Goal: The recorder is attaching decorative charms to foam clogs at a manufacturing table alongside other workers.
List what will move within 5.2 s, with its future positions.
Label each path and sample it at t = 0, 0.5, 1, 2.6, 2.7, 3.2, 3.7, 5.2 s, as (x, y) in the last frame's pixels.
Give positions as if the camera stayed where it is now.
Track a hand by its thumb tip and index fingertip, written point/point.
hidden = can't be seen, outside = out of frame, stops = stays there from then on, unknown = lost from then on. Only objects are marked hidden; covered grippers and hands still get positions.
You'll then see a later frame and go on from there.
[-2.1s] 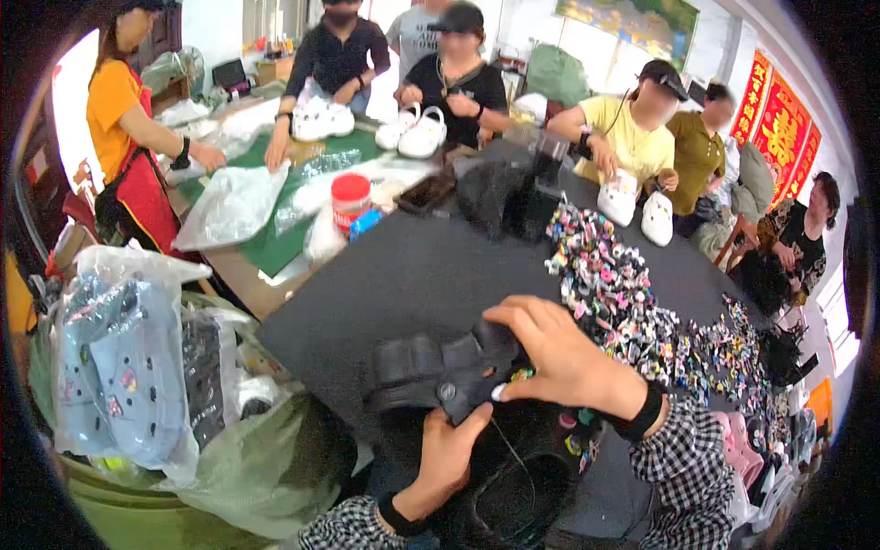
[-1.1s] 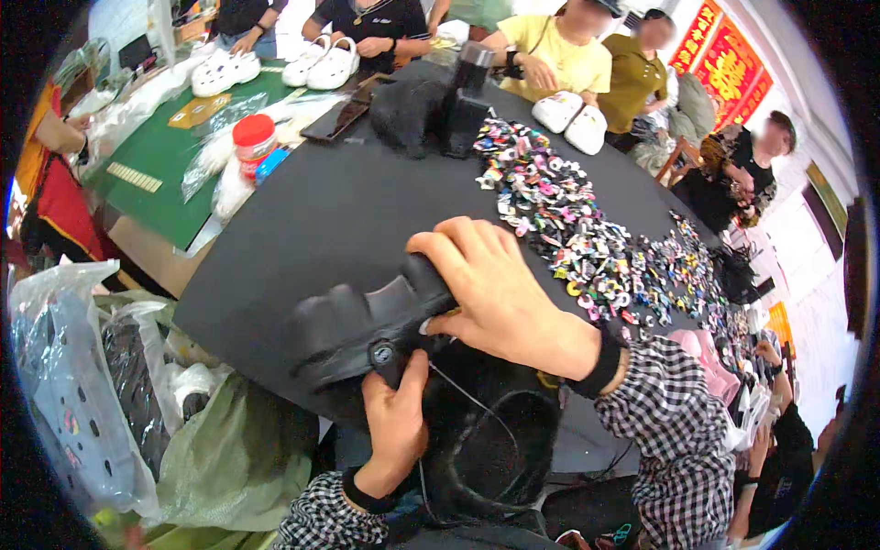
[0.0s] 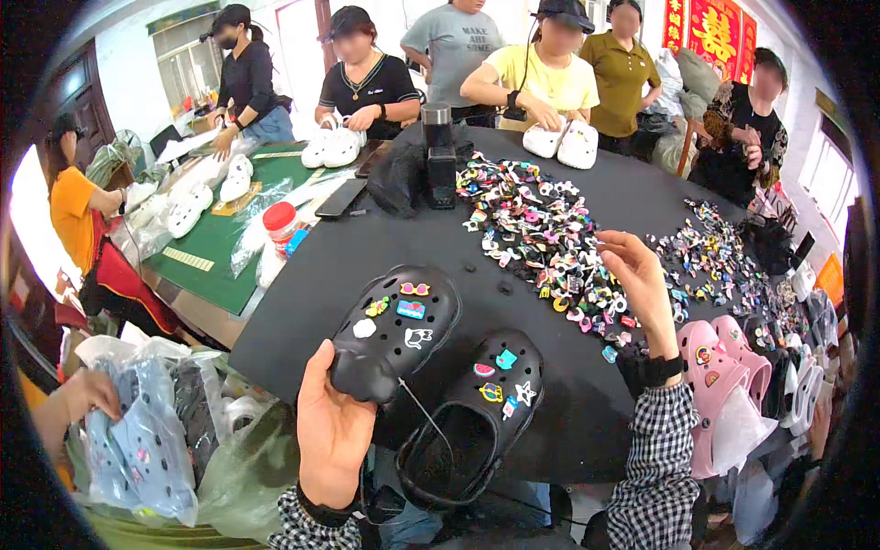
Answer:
black clog with sunglasses and white flower charms: (390, 337) (387, 333) (381, 334) (367, 354) (366, 359) (387, 364) (390, 372) (270, 362)
black clog with watermelon and star charms: (470, 419) (470, 419) (470, 419) (456, 397) (455, 401) (470, 406) (475, 400) (308, 379)
left hand: (321, 342)/(343, 327) (327, 339)/(343, 329) (332, 358)/(353, 337) (421, 419)/(389, 419) (423, 422)/(391, 426) (443, 430)/(409, 426) (445, 431)/(412, 430) (335, 409)/(327, 422)
right hand: (603, 256)/(598, 236) (614, 269)/(610, 262) (597, 280)/(590, 270) (512, 376)/(500, 311) (511, 379)/(498, 313) (500, 364)/(497, 311) (508, 362)/(504, 299) (342, 416)/(309, 372)

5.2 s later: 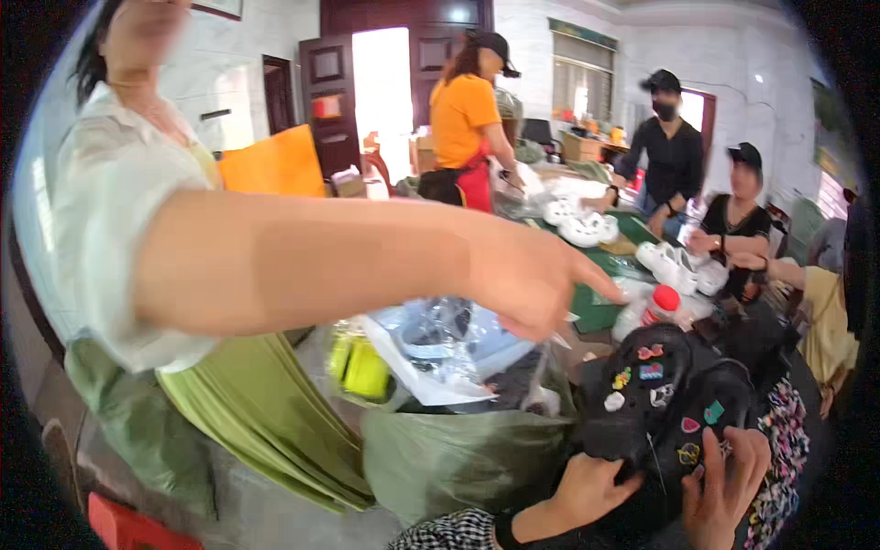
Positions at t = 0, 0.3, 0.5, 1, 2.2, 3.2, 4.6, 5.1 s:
black clog with sunglasses and white flower charms: (633, 401) (606, 377) (599, 367) (592, 370) (577, 386) (655, 447) (690, 456) (695, 463)
black clog with watermelon and star charms: (698, 440) (673, 423) (666, 419) (647, 430) (642, 439) (693, 509) (692, 518) (718, 510)
left hand: (642, 468)/(619, 471) (600, 326)/(577, 328) (596, 441)/(584, 432) (595, 461)/(580, 441) (593, 468)/(582, 449) (638, 520)/(623, 504) (679, 509)/(667, 492) (682, 513)/(668, 499)
right hand: (695, 477)/(718, 437) (676, 453)/(694, 414) (702, 437)/(712, 408) (650, 457)/(675, 401) (677, 468)/(703, 428) outside unknown

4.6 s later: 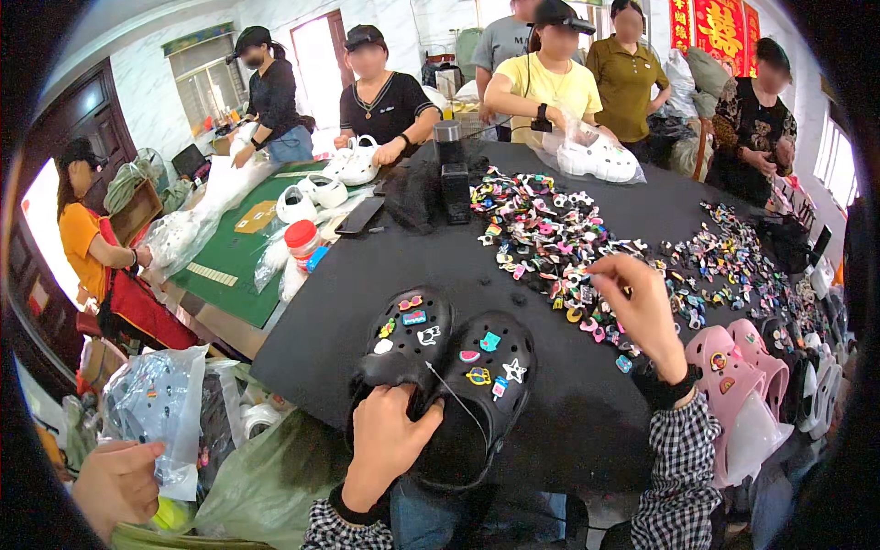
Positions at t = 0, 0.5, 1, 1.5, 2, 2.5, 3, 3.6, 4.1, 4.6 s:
black clog with sunglasses and white flower charms: (399, 357) (410, 356) (393, 355) (374, 362) (391, 352) (390, 352) (391, 351) (386, 354) (389, 351) (392, 360)
black clog with watermelon and star charms: (476, 396) (507, 364) (515, 388) (456, 398) (452, 402) (449, 405) (451, 405) (450, 408) (459, 408) (468, 410)
left hand: (442, 406)/(416, 400) (455, 403)/(430, 400) (461, 408)/(436, 399) (421, 419)/(390, 433) (423, 417)/(390, 407) (401, 425)/(409, 413) (414, 428)/(386, 412) (407, 435)/(395, 414) (420, 429)/(390, 414) (422, 428)/(400, 409)
right hand: (598, 282)/(597, 274) (519, 420)/(522, 380) (401, 399)/(389, 357) (659, 290)/(677, 241) (617, 282)/(611, 279) (591, 288)/(583, 278) (608, 267)/(601, 263) (603, 286)/(596, 286) (596, 276)/(590, 274) (591, 277)/(591, 278)

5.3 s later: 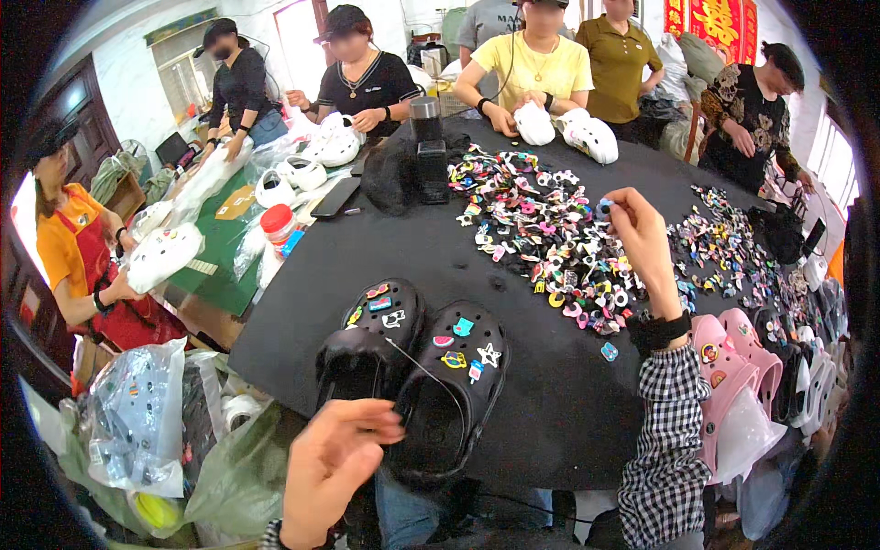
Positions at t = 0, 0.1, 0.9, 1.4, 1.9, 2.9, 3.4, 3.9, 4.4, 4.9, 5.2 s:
black clog with sunglasses and white flower charms: (366, 351) (366, 351) (367, 352) (297, 374) (284, 410) (294, 424) (328, 425) (327, 407) (277, 397) (376, 423) (381, 420)
black clog with watermelon and star charms: (448, 388) (448, 388) (448, 388) (392, 391) (376, 424) (396, 431) (433, 433) (437, 429) (385, 421) (468, 435) (461, 428)
small light blue flower charm: (605, 206) (604, 198) (621, 252) (516, 468) hidden hidden hidden hidden hidden (569, 495) (539, 466)
left hand: (387, 447)/(380, 399) (395, 469)/(415, 404) (421, 390)/(383, 354) (375, 423)/(359, 437) (360, 446)/(346, 457) (377, 465)/(351, 448) (407, 467)/(386, 468) (406, 439)/(375, 432) (351, 423)/(329, 406) (433, 436)/(410, 415) (430, 414)/(393, 391)
right hand: (613, 207)/(608, 201) (613, 199)/(606, 194) (631, 259)/(614, 233) (509, 472)/(504, 463) (452, 504)/(422, 486) outside (465, 545)/(439, 541) (524, 519)/(504, 509) (502, 516)/(469, 520) (562, 497)/(554, 481) (528, 477)/(526, 461)

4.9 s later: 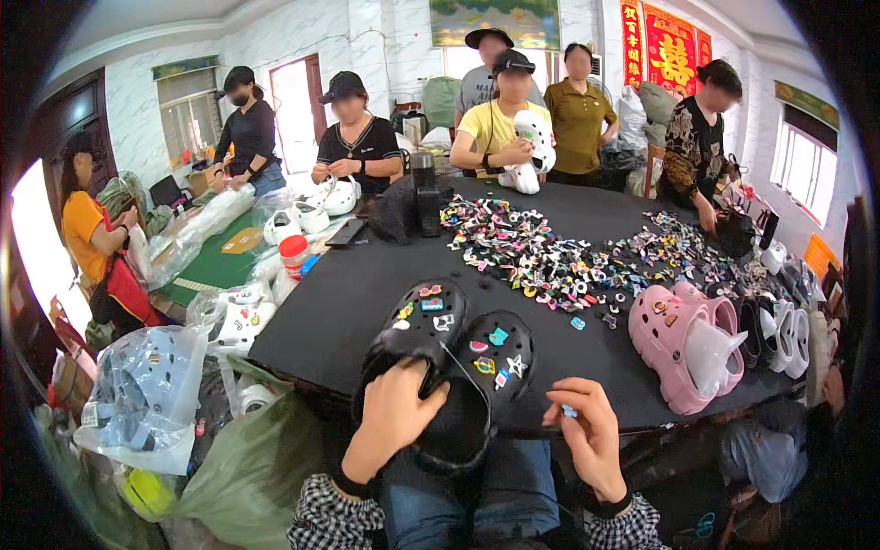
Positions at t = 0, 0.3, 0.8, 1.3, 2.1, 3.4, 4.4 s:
black clog with watermelon and star charms: (474, 385) (469, 381) (473, 380) (475, 383) (492, 400) (499, 414) (524, 402)
small light blue flower charm: (569, 411) (538, 407) (524, 400) (535, 400) (541, 397) (532, 404) hidden
left hand: (446, 387)/(424, 375) (443, 367)/(410, 355) (468, 412)/(461, 398) (469, 359)/(491, 358) (484, 414)/(502, 405) (491, 444)/(505, 429) (520, 432)/(526, 431)
right hand: (565, 419)/(553, 396) (531, 419)/(527, 404) (516, 407)/(512, 392) (520, 411)/(523, 393) (539, 402)/(544, 390) (543, 405)/(551, 398) (553, 403)/(565, 340)

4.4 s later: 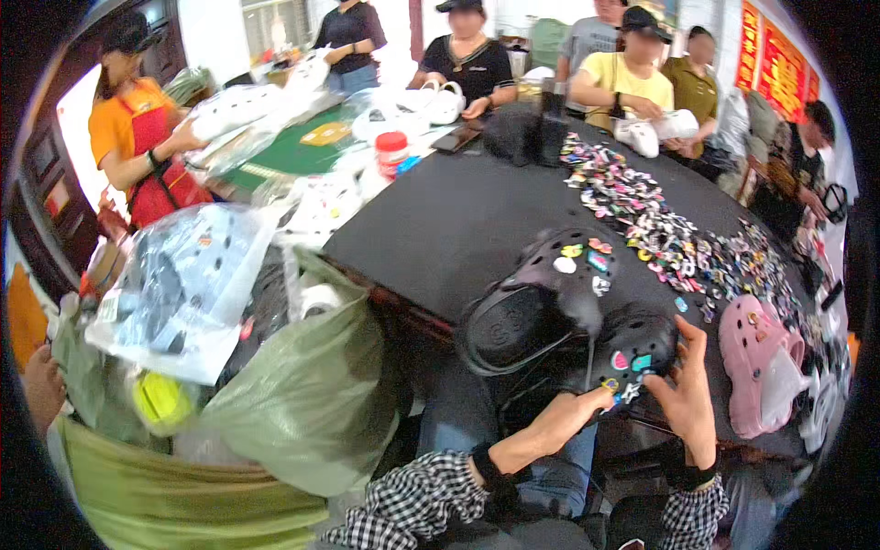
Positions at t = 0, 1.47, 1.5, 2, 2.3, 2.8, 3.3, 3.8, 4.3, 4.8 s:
black clog with sunglasses and white flower charms: (536, 300) (536, 300) (536, 300) (550, 274) (536, 278) (499, 288) (507, 294) (513, 310) (516, 287) (504, 285)
black clog with watermelon and star charms: (612, 368) (591, 344) (591, 343) (574, 340) (589, 340) (580, 331) (582, 327) (597, 337) (593, 315) (593, 312)
small light blue flower charm: hidden (628, 321) (627, 316) (629, 308) (639, 307) (618, 284) (621, 279) (643, 300) (633, 272) (633, 263)
left hand: (602, 400)/(605, 400) (587, 336)/(598, 336) (583, 336)/(595, 335) (516, 322)/(516, 289) (531, 343)/(513, 310) (530, 376)/(495, 354) (540, 369)/(514, 354) (544, 382)/(519, 384) (542, 355)/(519, 343) (537, 356)/(505, 348)
right hand: (642, 378)/(671, 315) (600, 377)/(653, 310) (600, 373)/(650, 307) (610, 355)/(648, 303) (620, 354)/(651, 305) (620, 338)/(643, 283) (625, 333)/(647, 291) (619, 369)/(656, 316) (605, 365)/(643, 308) (598, 367)/(640, 302)

